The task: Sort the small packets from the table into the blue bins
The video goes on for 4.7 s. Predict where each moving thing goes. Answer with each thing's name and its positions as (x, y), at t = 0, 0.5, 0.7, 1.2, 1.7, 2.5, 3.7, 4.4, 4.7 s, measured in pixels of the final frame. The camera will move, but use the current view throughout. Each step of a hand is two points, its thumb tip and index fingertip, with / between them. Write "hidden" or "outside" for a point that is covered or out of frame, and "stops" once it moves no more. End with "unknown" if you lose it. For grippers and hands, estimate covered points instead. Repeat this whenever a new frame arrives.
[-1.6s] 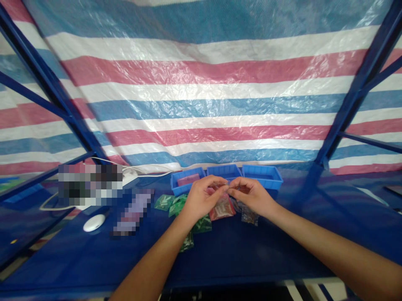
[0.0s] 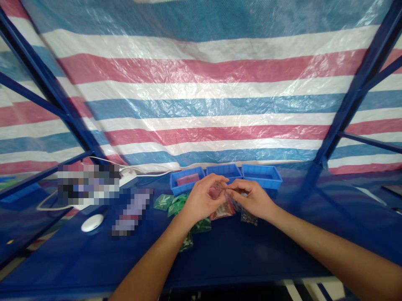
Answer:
small clear packet: (226, 190) (225, 189) (225, 189) (229, 184) (227, 188) (226, 187) (226, 188) (216, 175) (215, 176)
left hand: (223, 194)/(230, 182) (223, 191)/(228, 183) (222, 192)/(226, 185) (225, 187)/(228, 177) (224, 188)/(230, 179) (223, 188)/(227, 176) (226, 191)/(227, 184) (218, 179)/(212, 170) (216, 179)/(212, 166)
right hand: (229, 193)/(223, 192) (229, 190)/(226, 191) (228, 190)/(225, 192) (233, 183)/(231, 184) (230, 191)/(223, 187) (230, 188)/(227, 187) (232, 188)/(226, 188) (239, 200)/(234, 203) (241, 200)/(237, 200)

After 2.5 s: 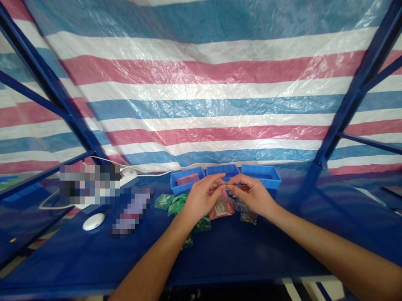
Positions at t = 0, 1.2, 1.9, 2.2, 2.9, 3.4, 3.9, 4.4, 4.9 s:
small clear packet: (225, 187) (226, 188) (216, 175) (215, 176) (218, 179) (220, 182) (225, 184) (227, 185) (229, 186)
left hand: (223, 188)/(227, 176) (225, 191)/(227, 184) (218, 179)/(212, 170) (216, 179)/(212, 166) (218, 179)/(220, 177) (222, 180)/(223, 175) (226, 185)/(225, 178) (229, 189)/(225, 181) (230, 191)/(227, 183)
right hand: (230, 188)/(226, 186) (232, 188)/(226, 188) (238, 200)/(234, 203) (241, 200)/(237, 200) (241, 193)/(237, 192) (235, 189)/(232, 190) (238, 182)/(235, 177) (238, 183)/(235, 179) (241, 184)/(234, 180)

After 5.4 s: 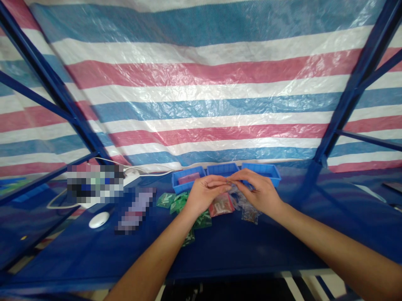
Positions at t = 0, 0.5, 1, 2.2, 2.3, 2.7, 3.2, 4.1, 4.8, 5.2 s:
small clear packet: (229, 184) (229, 184) (228, 182) (230, 173) hidden hidden hidden hidden hidden hidden
small green packet: hidden hidden hidden hidden hidden hidden hidden (189, 197) (231, 181) (228, 181)
left hand: (229, 189)/(227, 181) (229, 188)/(227, 182) (227, 184)/(226, 180) (222, 181)/(222, 174) (224, 182)/(225, 176) (229, 190)/(234, 188) (201, 195)/(205, 188) (196, 186)/(202, 185) (228, 180)/(227, 172) (224, 182)/(223, 176)
right hand: (237, 184)/(230, 181) (235, 183)/(231, 177) (233, 185)/(229, 178) (237, 176)/(231, 170) (235, 178)/(229, 167) (231, 188)/(225, 181) (230, 189)/(225, 186) (231, 188)/(226, 185) (229, 188)/(229, 175) (229, 186)/(230, 179)

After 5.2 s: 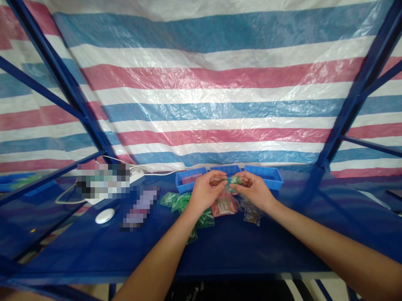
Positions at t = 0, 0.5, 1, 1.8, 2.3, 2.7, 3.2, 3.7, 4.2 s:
small green packet: (232, 181) (233, 178) (229, 179) (232, 181) (234, 178) (231, 177) (229, 179) (239, 174) (226, 178)
left hand: (228, 183)/(227, 176) (237, 191)/(238, 177) (230, 184)/(228, 173) (231, 185)/(227, 177) (229, 181)/(225, 173) (238, 190)/(235, 176) (232, 186)/(231, 180) (230, 182)/(228, 175) (230, 183)/(230, 179)
right hand: (233, 187)/(234, 180) (234, 190)/(233, 182) (234, 185)/(234, 171) (234, 186)/(232, 183) (235, 183)/(236, 180) (234, 190)/(233, 183) (236, 184)/(235, 175) (239, 179)/(242, 178) (236, 182)/(237, 178)

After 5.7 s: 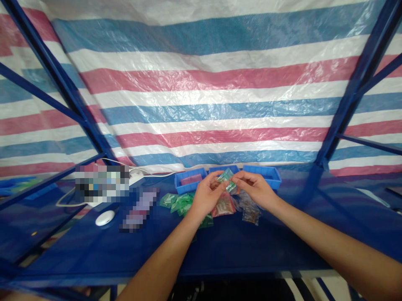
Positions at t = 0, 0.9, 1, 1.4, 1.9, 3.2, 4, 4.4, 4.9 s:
small green packet: (227, 181) (254, 172) (254, 176) (254, 176) hidden hidden hidden hidden hidden
pink zip packet of metal parts: (223, 205) (223, 205) (223, 205) (223, 205) (226, 200) (223, 197) (230, 180) (227, 184) (233, 177)
left hand: (228, 183)/(224, 173) (222, 179)/(221, 173) (222, 180)/(222, 173) (230, 192)/(232, 184) (237, 203)/(233, 188) (223, 182)/(224, 177) (230, 186)/(227, 180) (227, 182)/(228, 184) (228, 184)/(225, 173)
right hand: (235, 180)/(231, 183) (248, 174)/(248, 171) (247, 175)/(248, 173) (251, 171)/(253, 172) (250, 173)/(258, 181) (238, 182)/(233, 179) (236, 179)/(234, 179) (234, 183)/(235, 185) (239, 176)/(243, 179)

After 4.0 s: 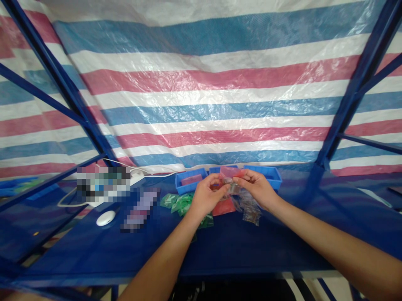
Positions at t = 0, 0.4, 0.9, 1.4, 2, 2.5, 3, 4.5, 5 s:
left hand: (231, 186)/(227, 180) (227, 182)/(228, 184) (228, 184)/(225, 174) (228, 182)/(230, 179) (225, 180)/(226, 177) (222, 180)/(219, 173) (230, 186)/(230, 179) (236, 191)/(235, 182) (225, 181)/(228, 178)
right hand: (236, 179)/(234, 179) (234, 183)/(235, 185) (239, 176)/(244, 179) (236, 180)/(229, 179) (235, 180)/(237, 169) (236, 178)/(238, 178) (235, 182)/(229, 179) (236, 180)/(232, 183) (237, 178)/(236, 171)

